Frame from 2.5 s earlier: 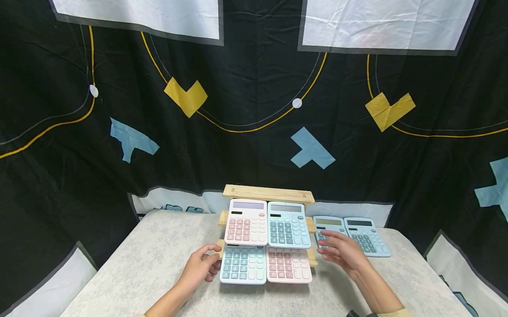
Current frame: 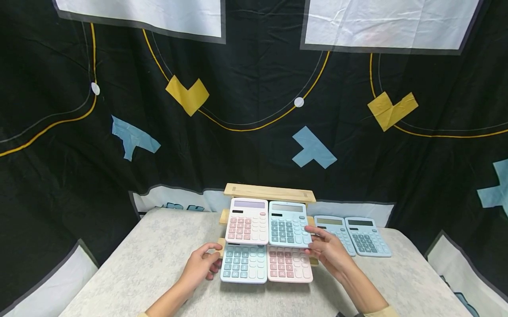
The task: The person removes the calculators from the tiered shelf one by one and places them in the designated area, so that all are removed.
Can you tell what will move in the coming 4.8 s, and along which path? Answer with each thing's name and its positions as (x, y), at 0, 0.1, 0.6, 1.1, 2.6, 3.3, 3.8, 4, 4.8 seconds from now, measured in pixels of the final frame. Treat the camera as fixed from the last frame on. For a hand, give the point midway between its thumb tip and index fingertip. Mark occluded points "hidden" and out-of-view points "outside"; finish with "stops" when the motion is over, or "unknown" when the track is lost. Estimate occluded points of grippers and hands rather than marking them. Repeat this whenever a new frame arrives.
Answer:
light blue calculator: (290, 224) (290, 224) (292, 224) (301, 224) (347, 236) (368, 246) (376, 252) (378, 254) (386, 265)
right hand: (300, 235) (300, 235) (303, 236) (313, 236) (359, 249) (379, 257) (386, 266) (389, 268) (397, 275)

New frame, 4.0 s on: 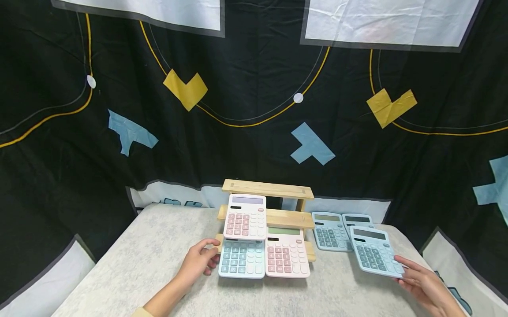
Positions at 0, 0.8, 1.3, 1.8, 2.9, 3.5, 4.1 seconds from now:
light blue calculator: (375, 250) (382, 261) stops
right hand: (385, 264) (393, 271) (394, 272) (395, 273) (401, 276) (399, 275) (403, 272)

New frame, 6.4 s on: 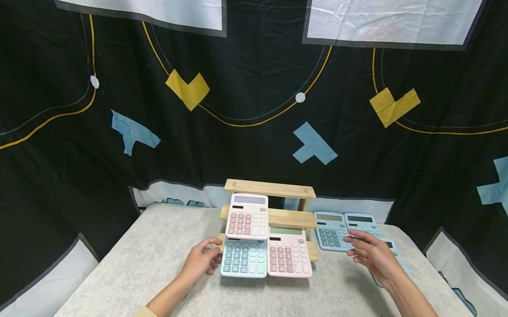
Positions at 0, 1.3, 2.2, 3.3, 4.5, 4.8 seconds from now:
right hand: (341, 232) (306, 230) (281, 228) (260, 226) stops

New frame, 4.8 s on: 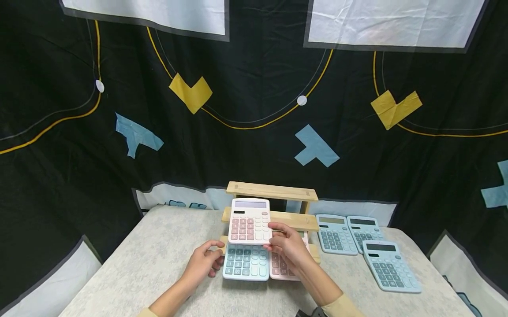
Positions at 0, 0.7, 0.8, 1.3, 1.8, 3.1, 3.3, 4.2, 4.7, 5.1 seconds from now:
pink calculator: (250, 220) (257, 222) (260, 222) (271, 223) (290, 225) (326, 237) (334, 240) (353, 255) (351, 264) (349, 267)
right hand: (263, 231) (271, 233) (274, 233) (285, 234) (304, 237) (341, 249) (349, 252) (368, 266) (366, 275) (365, 279)

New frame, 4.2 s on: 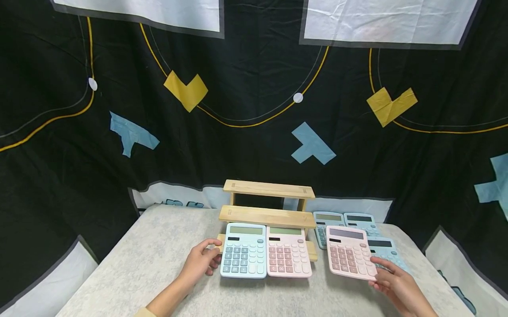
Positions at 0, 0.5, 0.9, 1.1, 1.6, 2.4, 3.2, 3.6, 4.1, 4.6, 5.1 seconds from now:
pink calculator: (350, 252) (348, 260) (346, 264) (346, 264) (347, 263) stops
right hand: (364, 262) (363, 271) (361, 275) (361, 276) (367, 279) (368, 279) (369, 279) (372, 281) (377, 283) (374, 282) (357, 268)

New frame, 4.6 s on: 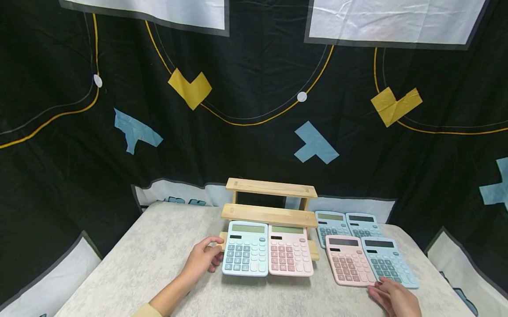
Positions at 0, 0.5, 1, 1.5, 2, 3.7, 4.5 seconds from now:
right hand: (376, 282) (358, 268) (342, 259) (329, 255) (315, 253) (302, 261) (302, 261)

